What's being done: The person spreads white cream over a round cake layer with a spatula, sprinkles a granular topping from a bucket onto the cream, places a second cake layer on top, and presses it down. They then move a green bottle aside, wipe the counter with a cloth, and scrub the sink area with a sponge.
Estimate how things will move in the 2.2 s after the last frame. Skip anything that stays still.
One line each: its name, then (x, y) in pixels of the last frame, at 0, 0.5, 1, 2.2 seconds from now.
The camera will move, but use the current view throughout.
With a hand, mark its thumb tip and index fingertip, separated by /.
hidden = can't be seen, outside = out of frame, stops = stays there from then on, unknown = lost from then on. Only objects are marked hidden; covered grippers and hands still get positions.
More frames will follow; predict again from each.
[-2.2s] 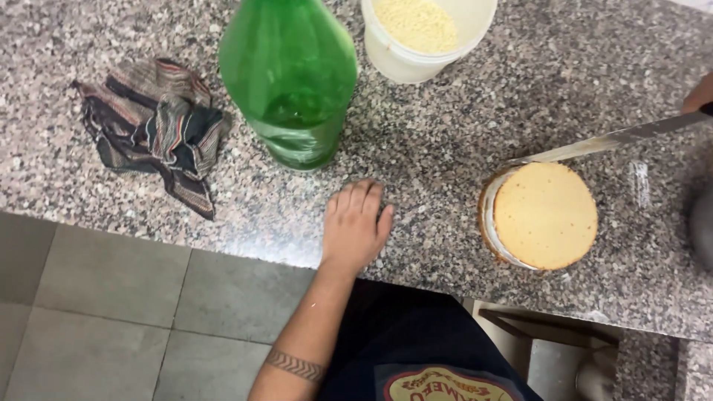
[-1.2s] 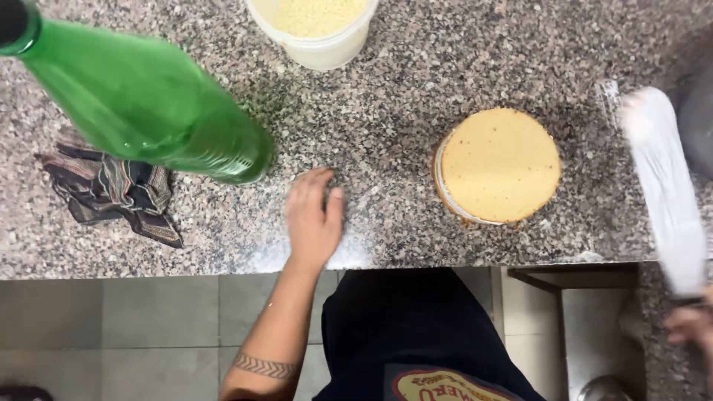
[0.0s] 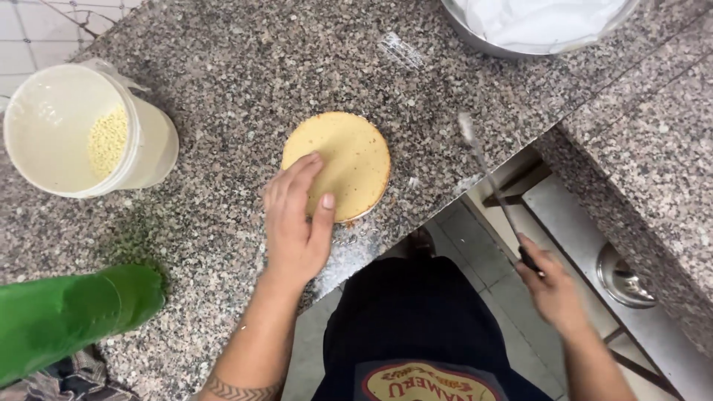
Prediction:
metal icing spatula with black handle: (501, 200) (578, 229) (519, 245) (448, 207)
left hand: (328, 196)/(318, 164) (334, 185)/(323, 155) (388, 150)/(374, 112) (385, 173)/(377, 137)
right hand: (522, 273)/(526, 245) (600, 310)/(600, 283) (562, 307)/(551, 298) (498, 273)/(486, 241)

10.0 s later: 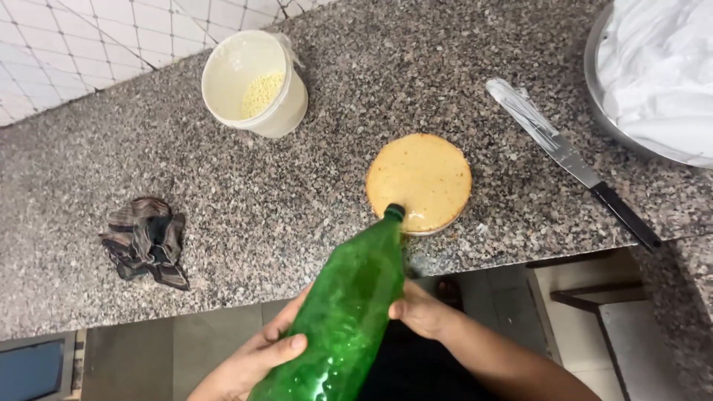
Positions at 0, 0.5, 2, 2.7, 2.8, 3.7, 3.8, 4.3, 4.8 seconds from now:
metal icing spatula with black handle: (568, 157) (568, 157) (558, 150) (477, 227) (487, 259) (562, 313) (540, 323) (448, 245) (436, 243)
green plastic bottle: (340, 317) (337, 309) (151, 204) (150, 175) stops
left hand: (308, 337)/(327, 287) (302, 328)/(327, 294) (233, 222)/(152, 235) (255, 240)/(237, 230) (254, 242)/(237, 229) (260, 246)/(245, 234) (259, 248)/(244, 236) stops
right hand: (395, 312)/(361, 286) (390, 312)/(372, 262) (601, 219)/(622, 185) (525, 309)/(531, 269) (542, 339)/(549, 298) outside/(600, 375) outside/(579, 380) (479, 302)/(483, 275) (462, 290)/(467, 270)

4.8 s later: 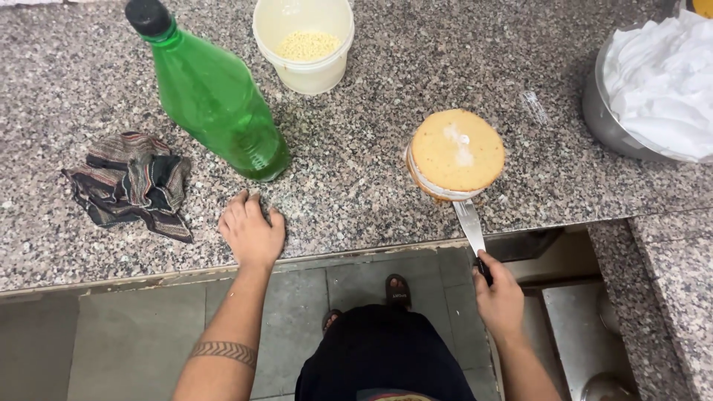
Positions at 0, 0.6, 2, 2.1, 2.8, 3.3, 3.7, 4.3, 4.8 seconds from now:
metal icing spatula with black handle: (468, 221) (482, 244) (480, 78) (474, 65) (472, 79) (474, 172) (480, 199) (581, 210) (593, 180)
round cream-filled layer cake: (456, 155) (471, 174) (459, 34) (453, 26) (456, 8) stops
left hand: (273, 210)/(255, 195) (276, 207)/(260, 191) (288, 203)/(262, 185) (287, 204)/(262, 186) (285, 201)/(259, 182) (285, 204)/(258, 183) (283, 201)/(258, 179) (287, 203)/(262, 182) (287, 208)/(262, 187)
right hand: (475, 269)/(482, 251) (493, 301)/(501, 277) (495, 117)/(503, 95) (491, 102)/(498, 79) (499, 124)/(496, 105) (510, 228)/(505, 202) (496, 246)/(493, 227) (575, 255)/(582, 236) (582, 225)/(600, 204)

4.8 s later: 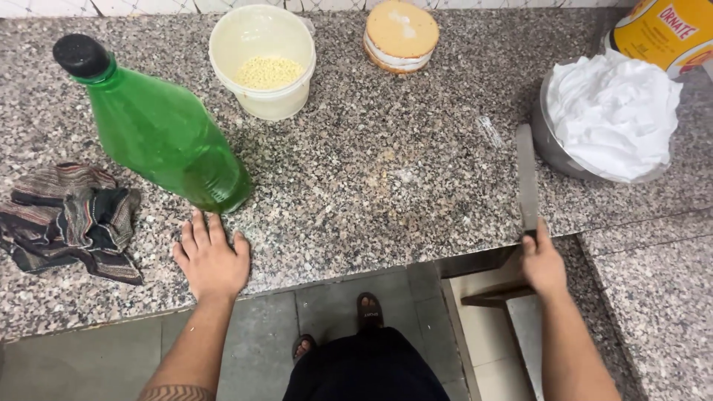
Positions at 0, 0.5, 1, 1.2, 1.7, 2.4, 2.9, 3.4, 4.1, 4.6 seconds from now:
metal icing spatula with black handle: (529, 198) (449, 209) (516, 177) (456, 202) (490, 204) (444, 193) (473, 208) (528, 188) (562, 264) (458, 254)
right hand: (523, 240)/(536, 220) (468, 263)/(473, 236) (519, 217)/(531, 200) (478, 251)/(485, 228) (506, 252)/(516, 230) (474, 237)/(478, 212) (492, 259)/(499, 237) (527, 223)/(537, 208) (558, 313)/(569, 296) (474, 315)/(481, 291)

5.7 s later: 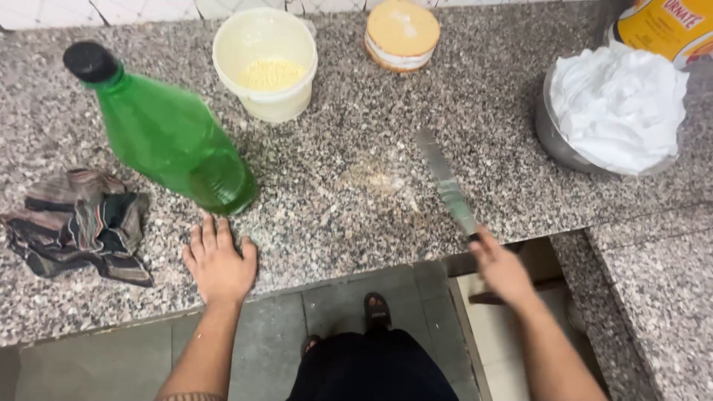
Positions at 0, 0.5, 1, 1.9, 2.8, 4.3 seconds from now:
metal icing spatula with black handle: (455, 200) (462, 182) (435, 148) (437, 172) (321, 152) (74, 301)
green plastic bottle: (169, 136) (169, 136) (169, 136) (160, 121) outside (159, 53)
dark striped cloth: (78, 225) (78, 225) (78, 225) (78, 225) (78, 225) (95, 248)
left hand: (245, 238)/(219, 217) (239, 236)/(212, 216) (232, 245)/(206, 228) (246, 194)/(169, 181) (230, 89)/(167, 65) (144, 374)/(151, 391)
right hand: (479, 242)/(487, 222) (484, 227)/(487, 204) (463, 185)/(464, 162) (468, 218)/(468, 192) (332, 202)/(345, 181) (76, 262)/(51, 223)

